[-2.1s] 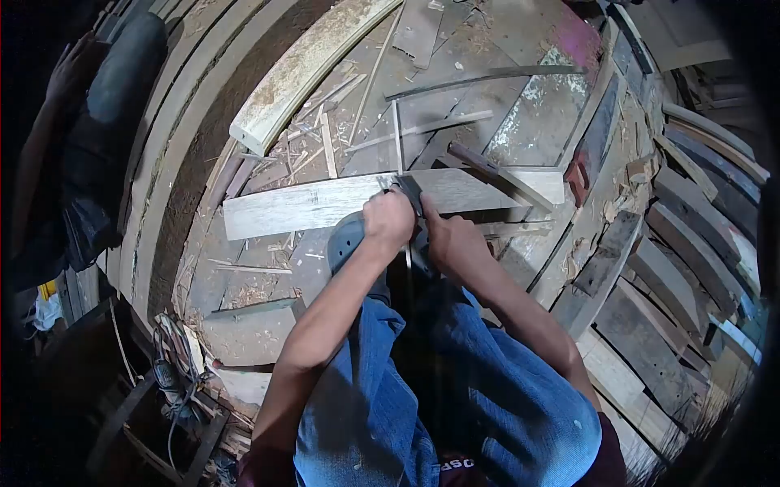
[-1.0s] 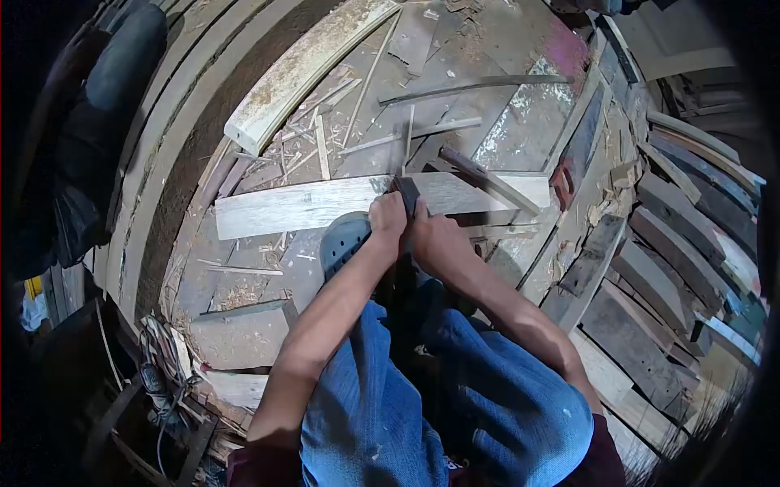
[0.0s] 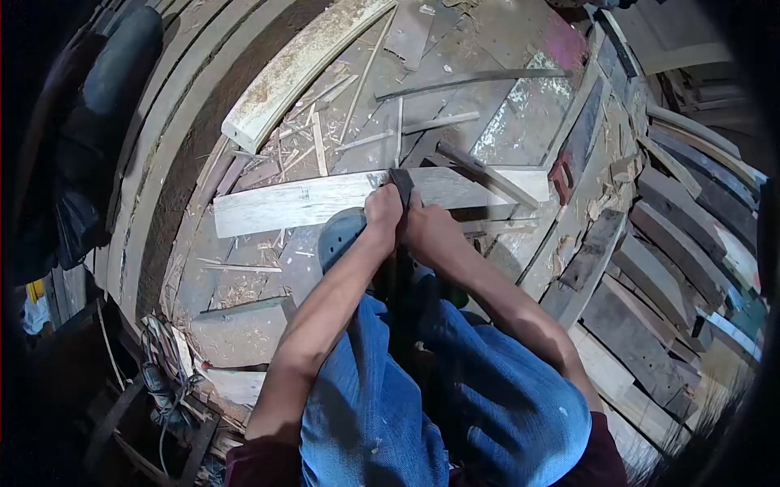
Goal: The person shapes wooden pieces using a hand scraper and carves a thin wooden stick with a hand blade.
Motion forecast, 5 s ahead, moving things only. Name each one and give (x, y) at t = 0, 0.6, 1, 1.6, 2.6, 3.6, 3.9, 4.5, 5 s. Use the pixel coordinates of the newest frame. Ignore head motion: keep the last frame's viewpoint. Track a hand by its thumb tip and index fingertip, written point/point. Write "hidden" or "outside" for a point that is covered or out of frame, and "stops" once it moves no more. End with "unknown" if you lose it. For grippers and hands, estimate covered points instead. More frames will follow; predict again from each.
left hand: (394, 190)/(393, 199) (397, 190)/(395, 199) (393, 184)/(394, 194) (390, 179)/(393, 194) (396, 208)/(392, 212) (388, 207)/(386, 212) (387, 211)/(383, 217) (388, 214)/(384, 224) (395, 215)/(387, 225)
right hand: (412, 220)/(420, 191) (412, 219)/(422, 192) (410, 221)/(421, 195) (413, 221)/(424, 189) (426, 230)/(425, 198) (411, 242)/(416, 204) (405, 242)/(413, 204) stops

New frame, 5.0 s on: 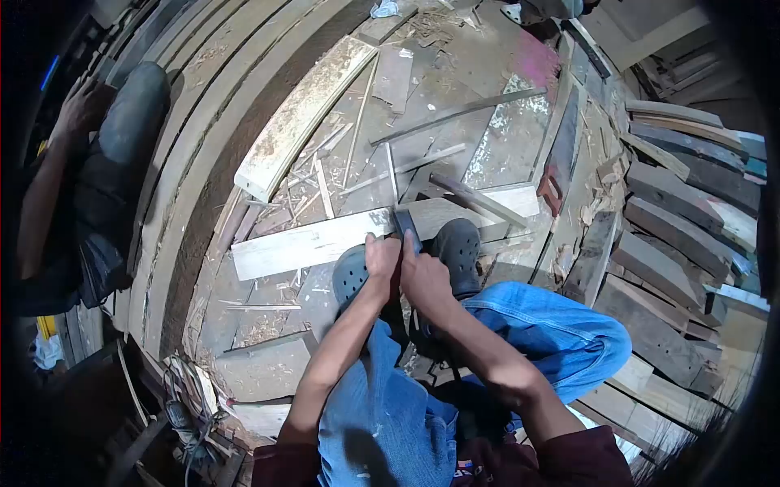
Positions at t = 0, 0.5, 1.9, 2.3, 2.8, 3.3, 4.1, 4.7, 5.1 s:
thin wooden stick: (396, 198) (396, 200) (394, 199) (401, 188) (381, 206) stops
steel blade with green handle: (408, 236) (407, 238) (403, 233) (408, 222) (393, 238) stops
left hand: (399, 247)/(394, 257) (398, 246)/(396, 253) (409, 258)/(398, 245) (390, 239)/(387, 239) (386, 249)/(401, 249) (389, 248)/(400, 251) (394, 246)/(407, 249) (401, 247)/(404, 247) (398, 253)/(400, 252)
right hand: (408, 266)/(413, 233) (408, 266)/(413, 234) (405, 257)/(410, 228) (412, 245)/(416, 216) (399, 268)/(402, 237) stops

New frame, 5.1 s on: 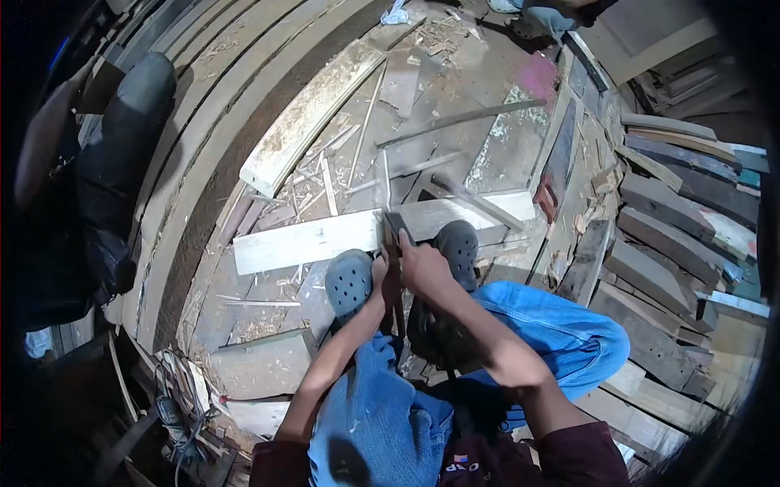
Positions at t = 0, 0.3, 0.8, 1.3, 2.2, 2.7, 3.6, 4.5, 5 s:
thin wooden stick: (388, 205) (390, 199) (386, 204) (387, 203) (360, 184) (353, 167) (322, 170) (369, 205) (383, 203)
steel blade with green handle: (397, 234) (398, 228) (397, 239) (400, 241) (381, 217) (381, 180) (349, 198) (398, 231) (400, 233)
left hand: (400, 253)/(401, 252) (404, 253)/(403, 250) (382, 243)/(400, 258) (382, 242)/(399, 263) (369, 223)/(380, 244) (355, 201)/(366, 219) (334, 215)/(348, 228) (360, 227)/(389, 258) (381, 234)/(393, 229)
right hand: (405, 261)/(407, 234) (403, 260)/(405, 229) (398, 260)/(406, 242) (402, 244)/(403, 260) (377, 220)/(370, 232) (373, 177)/(365, 182) (345, 202)/(341, 222) (401, 233)/(403, 249) (403, 234)/(402, 252)

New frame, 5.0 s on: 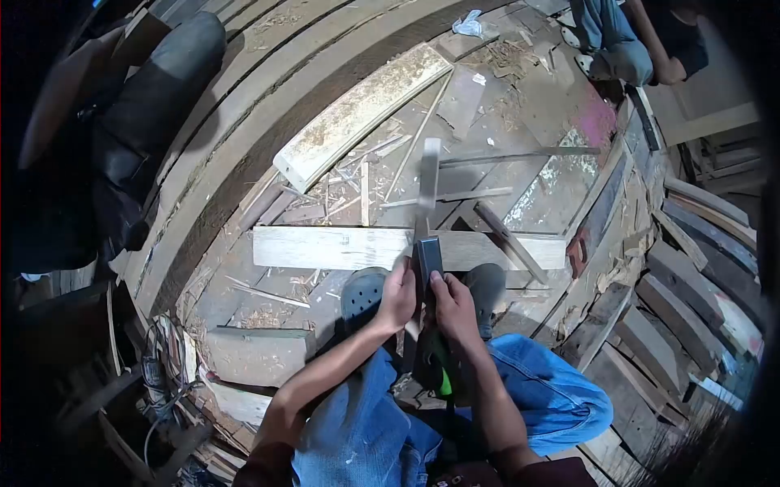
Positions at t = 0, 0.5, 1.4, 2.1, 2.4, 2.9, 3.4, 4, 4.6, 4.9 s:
thin wooden stick: (420, 231) (412, 231) (404, 236) (414, 238) (415, 242) (418, 243) (414, 247) (410, 252) (407, 254) (415, 250)
steel blade with green handle: (431, 270) (429, 261) (420, 279) (423, 274) (424, 280) (426, 281) (424, 288) stops
left hand: (411, 264)/(424, 260) (398, 241)/(425, 246) (393, 245)/(415, 271) (405, 264)/(423, 270) (402, 261)/(422, 275) (405, 264)/(421, 276) (404, 260)/(420, 282) (399, 264)/(411, 287) stops
right hand: (434, 273)/(429, 289) (433, 265)/(428, 287) (425, 283)/(422, 297) (430, 282)/(429, 298) (427, 284)/(424, 306) (430, 282)/(425, 300) (427, 290)/(423, 304) (423, 289)/(421, 307) (419, 289)/(417, 307) (419, 288)/(415, 304)

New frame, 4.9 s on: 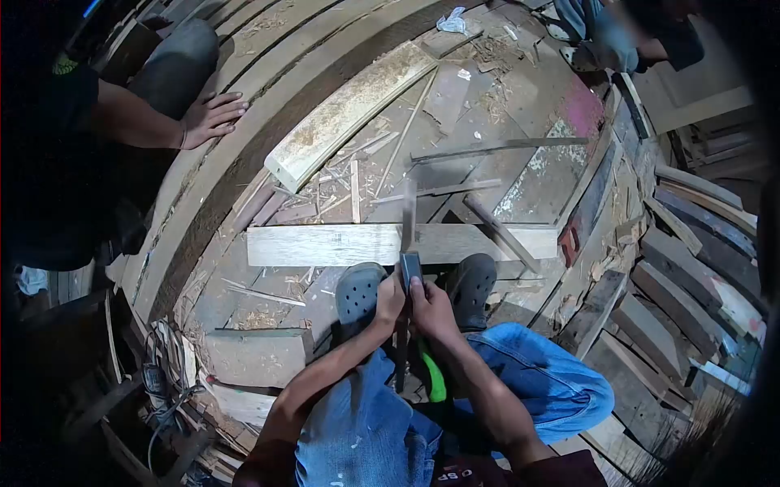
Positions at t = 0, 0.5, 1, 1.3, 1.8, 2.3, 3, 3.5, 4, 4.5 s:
thin wooden stick: (406, 243) (404, 243) (401, 242) (397, 244) (398, 241) (404, 238) (377, 223) (408, 203) (412, 196) (413, 195)
steel blade with green handle: (412, 278) (409, 278) (410, 281) (406, 288) (407, 283) (409, 279) (436, 212) (425, 209) (426, 218) (428, 215)
left hand: (393, 262)/(406, 277) (392, 263)/(405, 275) (390, 259)/(402, 281) (395, 260)/(404, 282) (389, 257)/(404, 278) (390, 257)/(406, 277) (391, 225)/(403, 249) (421, 221)/(400, 225) (430, 226)/(402, 213) (423, 220)/(395, 201)
right hand: (412, 280)/(408, 296) (412, 279)/(408, 295) (411, 281)/(412, 297) (407, 285)/(408, 298) (407, 281)/(408, 295) (409, 281)/(411, 298) (430, 219)/(446, 225) (438, 230)/(441, 226) outside outside

